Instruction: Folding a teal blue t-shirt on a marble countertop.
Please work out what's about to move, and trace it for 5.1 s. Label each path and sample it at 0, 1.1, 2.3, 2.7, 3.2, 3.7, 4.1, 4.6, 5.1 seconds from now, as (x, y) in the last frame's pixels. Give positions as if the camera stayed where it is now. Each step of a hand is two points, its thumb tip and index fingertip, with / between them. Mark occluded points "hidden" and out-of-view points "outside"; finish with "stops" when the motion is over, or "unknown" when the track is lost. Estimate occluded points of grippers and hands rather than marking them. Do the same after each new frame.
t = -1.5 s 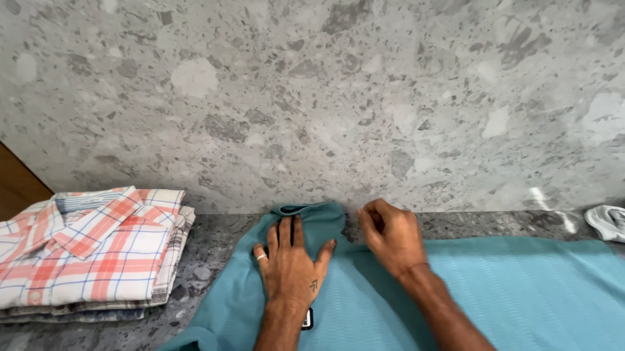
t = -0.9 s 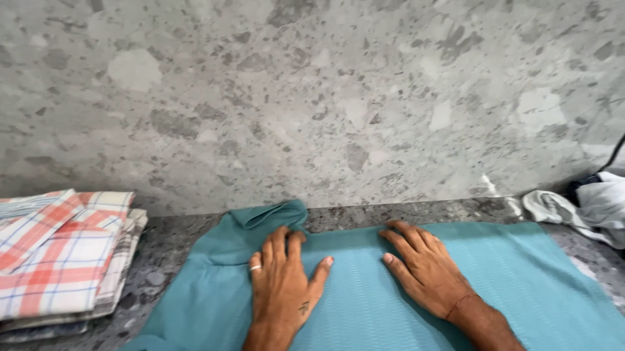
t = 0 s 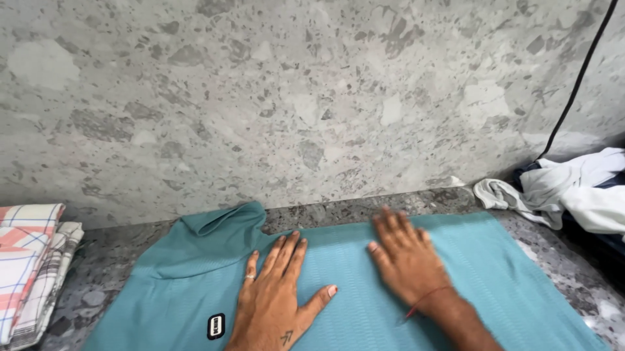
teal blue polo t-shirt: (352, 317) (363, 333) (371, 350) outside outside outside outside outside outside
left hand: (331, 289)/(298, 237) (333, 272)/(296, 226) (326, 308)/(298, 268) (331, 326)/(295, 273) outside/(319, 324) outside outside outside outside
right hand: (372, 248)/(377, 213) (422, 233)/(445, 212) (333, 316)/(341, 270) (430, 283)/(439, 244) outside/(358, 314) outside outside outside outside

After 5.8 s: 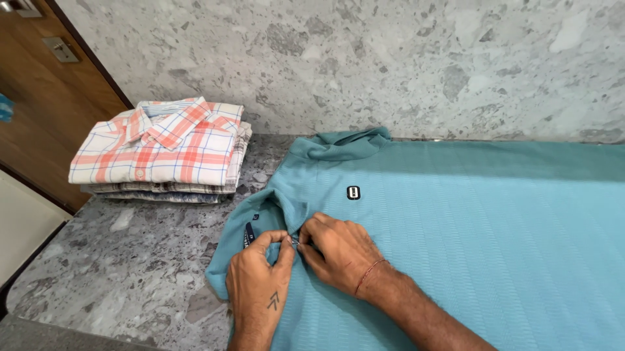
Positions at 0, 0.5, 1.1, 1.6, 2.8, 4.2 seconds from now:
teal blue polo t-shirt: (444, 250) (444, 249) (455, 257) (450, 253) (445, 251) (446, 249)
left hand: (291, 239)/(283, 237) (287, 237)/(281, 236) (288, 237)/(281, 234) (287, 240)/(278, 227) (298, 257)/(296, 244) (320, 245)/(321, 238)
right hand: (305, 247)/(310, 241) (312, 246)/(313, 246) (324, 253)/(326, 249) (325, 247)/(331, 249) (332, 247)/(342, 249) (332, 242)/(348, 242)

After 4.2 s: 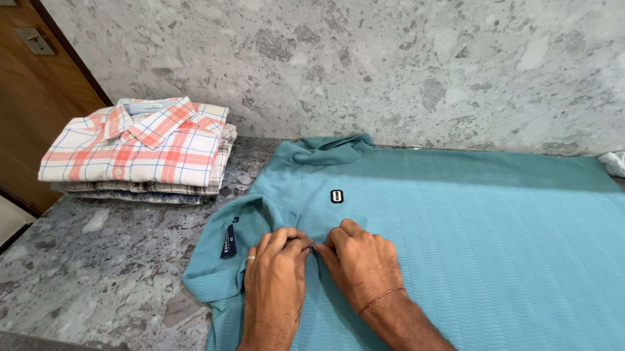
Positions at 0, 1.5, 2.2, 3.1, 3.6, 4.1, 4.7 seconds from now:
left hand: (307, 249)/(308, 243) (306, 251)/(310, 239) (328, 248)/(333, 239) (324, 249)/(326, 241) stops
right hand: (320, 247)/(335, 247) (335, 248)/(341, 251) (350, 247)/(352, 243) (342, 250)/(348, 251) (353, 250)/(359, 253) (370, 254)/(376, 256) (398, 246)/(400, 244)

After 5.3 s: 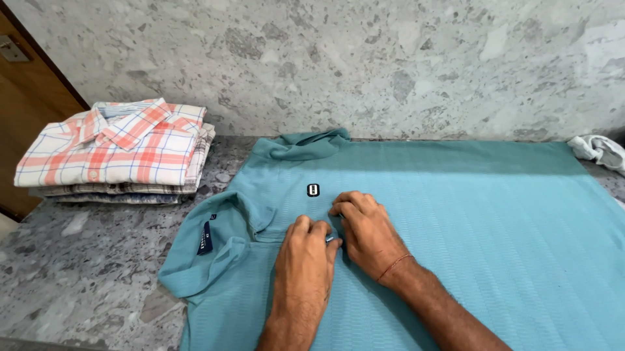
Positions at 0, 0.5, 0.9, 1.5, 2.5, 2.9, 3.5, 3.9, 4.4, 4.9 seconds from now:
left hand: (339, 244)/(327, 229) (330, 241)/(324, 235) (322, 237)/(319, 229) (319, 239)/(306, 233) (296, 239)/(285, 239) (293, 237)/(281, 237) (293, 238)/(286, 235) (291, 238)/(280, 239) (268, 239)/(258, 241) (260, 238)/(253, 236)
right hand: (346, 224)/(334, 215) (347, 228)/(334, 215) (332, 234)/(333, 213) (329, 236)/(331, 211) (326, 236)/(327, 211) unknown

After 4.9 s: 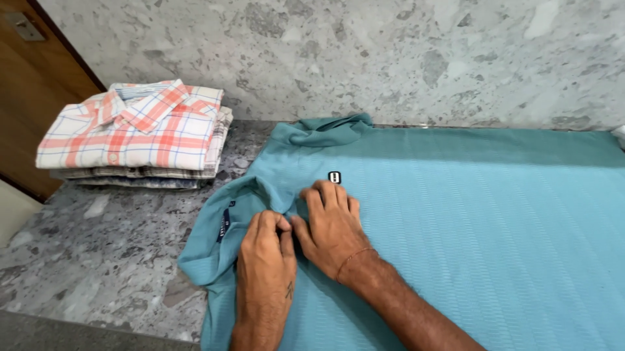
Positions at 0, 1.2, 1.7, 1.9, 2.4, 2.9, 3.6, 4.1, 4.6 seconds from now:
teal blue polo t-shirt: (425, 234) (424, 234) (422, 234) (423, 233) (422, 231) (420, 231) (429, 230) (437, 238) (436, 261)
left hand: (287, 225)/(280, 223) (265, 228)/(259, 223) (255, 240)/(243, 227) (254, 267)/(241, 231) (233, 251)/(237, 238) (213, 241)/(210, 244) (193, 224)/(199, 200) (363, 203)/(320, 170) (359, 228)/(312, 190)
right hand: (297, 221)/(307, 199) (298, 225)/(304, 199) (295, 226)/(302, 201) (296, 227)/(302, 203) (269, 252)/(266, 240) (264, 246)/(259, 237) (380, 184)/(375, 171) (428, 188)/(443, 156) (503, 194)/(531, 172)

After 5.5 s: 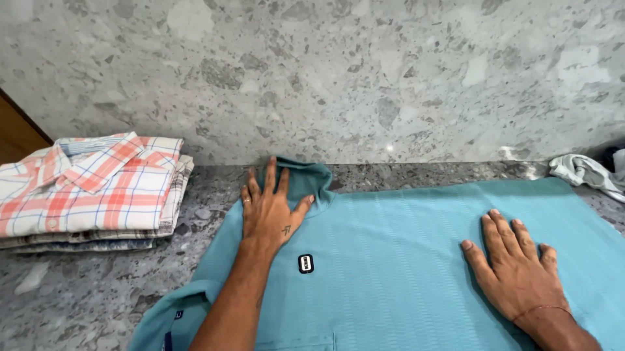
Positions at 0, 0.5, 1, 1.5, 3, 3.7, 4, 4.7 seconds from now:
teal blue polo t-shirt: (410, 312) (408, 311) (406, 306) (396, 295) (395, 263) (398, 290) (401, 304) (397, 284)
left hand: (309, 196)/(283, 167) (352, 218)/(324, 186) (337, 202)/(316, 167) (362, 236)/(328, 197) (397, 291)/(371, 235) outside/(348, 289) (357, 299)/(340, 261) (277, 203)/(252, 174)
right hand: (469, 249)/(489, 218) (399, 242)/(402, 208) (515, 221)/(531, 199) (452, 225)/(480, 198) (428, 268)/(434, 236) (509, 318)/(515, 261) (504, 260)/(511, 257) (495, 191)/(496, 170)

